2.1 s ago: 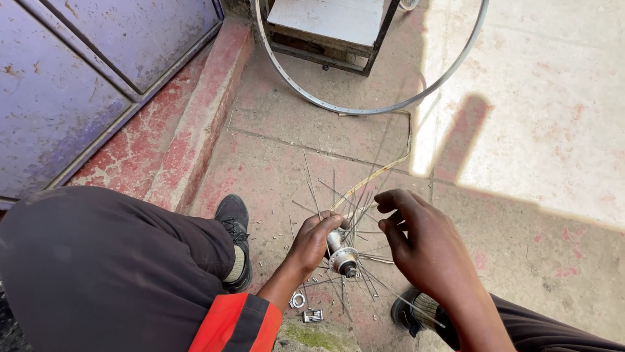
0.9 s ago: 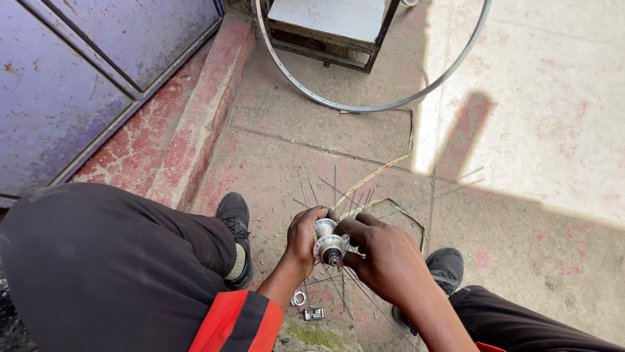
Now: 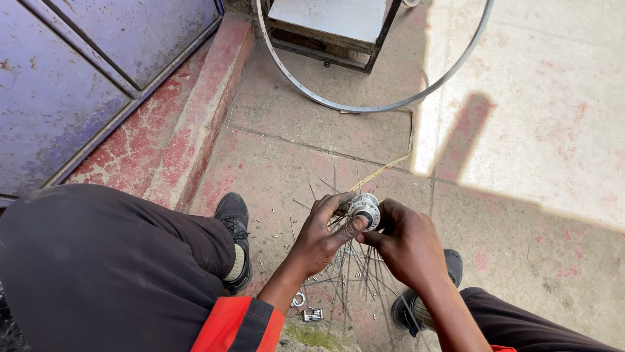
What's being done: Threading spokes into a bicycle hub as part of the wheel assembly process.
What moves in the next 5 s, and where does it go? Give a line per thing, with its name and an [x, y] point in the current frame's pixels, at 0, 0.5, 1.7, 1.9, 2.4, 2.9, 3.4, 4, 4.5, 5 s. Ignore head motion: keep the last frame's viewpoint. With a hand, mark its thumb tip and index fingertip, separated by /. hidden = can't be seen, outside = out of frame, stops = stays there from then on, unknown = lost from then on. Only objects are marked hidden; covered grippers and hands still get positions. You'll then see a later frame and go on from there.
silver bicycle hub with spokes: [360, 212] [349, 202] [330, 198] [335, 214] [350, 229] [348, 228] [348, 225] [353, 215] stops
left hand: [360, 220]/[356, 197] [355, 213]/[343, 195] [340, 218]/[321, 202] [345, 228]/[326, 215] [357, 245]/[343, 228] [354, 244]/[344, 223] [363, 232]/[345, 223] [369, 218]/[356, 215] [370, 218]/[364, 211] [359, 210]/[356, 216]
right hand: [358, 236]/[375, 232] [356, 230]/[368, 223] [365, 277]/[359, 241] [357, 284]/[352, 262] [387, 218]/[373, 218] [399, 220]/[383, 209] [419, 200]/[412, 190] [367, 225]/[378, 201] [376, 218]/[371, 222] [366, 248]/[364, 235]

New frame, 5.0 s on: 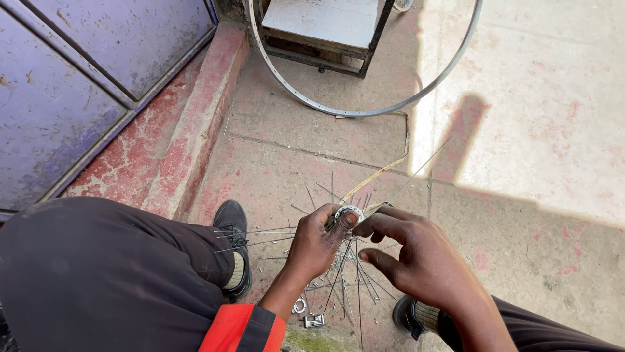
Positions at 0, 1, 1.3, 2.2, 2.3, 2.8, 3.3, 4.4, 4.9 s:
silver bicycle hub with spokes: [348, 220] [351, 224] [346, 216] [339, 238] [339, 240] [339, 243] [341, 255] [344, 233] [361, 243]
left hand: [354, 214]/[351, 220] [352, 212]/[353, 222] [342, 206]/[347, 211] [329, 201]/[332, 235] [331, 203]/[333, 236] [326, 201]/[323, 234] [344, 213]/[320, 239] [356, 215]/[343, 233] [369, 228]/[359, 243]
right hand: [361, 252]/[359, 239] [375, 215]/[368, 214] [374, 222]/[395, 255] [453, 237]/[464, 239] [473, 230]/[487, 236] [481, 220]/[485, 219] [486, 227]/[493, 231] [475, 261]/[454, 257] [394, 287]/[367, 265]

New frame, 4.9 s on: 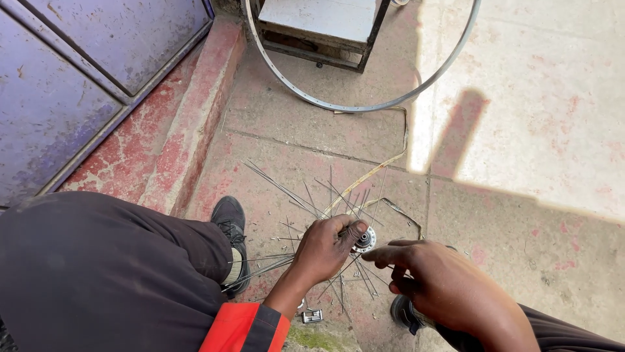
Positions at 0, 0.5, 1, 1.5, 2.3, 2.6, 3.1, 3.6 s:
silver bicycle hub with spokes: [359, 239] [357, 232] [364, 229] [348, 214] [352, 214] [357, 199] [371, 191] [372, 183]
left hand: [367, 223]/[357, 238] [357, 210]/[339, 235] [405, 255]/[369, 234] [352, 182]/[349, 185] [355, 159]/[362, 187] [352, 140]/[365, 167] [413, 177]/[397, 167] [387, 173]/[365, 203]
right hand: [392, 283]/[365, 261] [397, 255]/[388, 236] [359, 283]/[354, 231] [362, 242]/[387, 255] [386, 223]/[386, 225] [370, 219]/[377, 215] [377, 217]/[385, 221] [380, 213]/[379, 212]

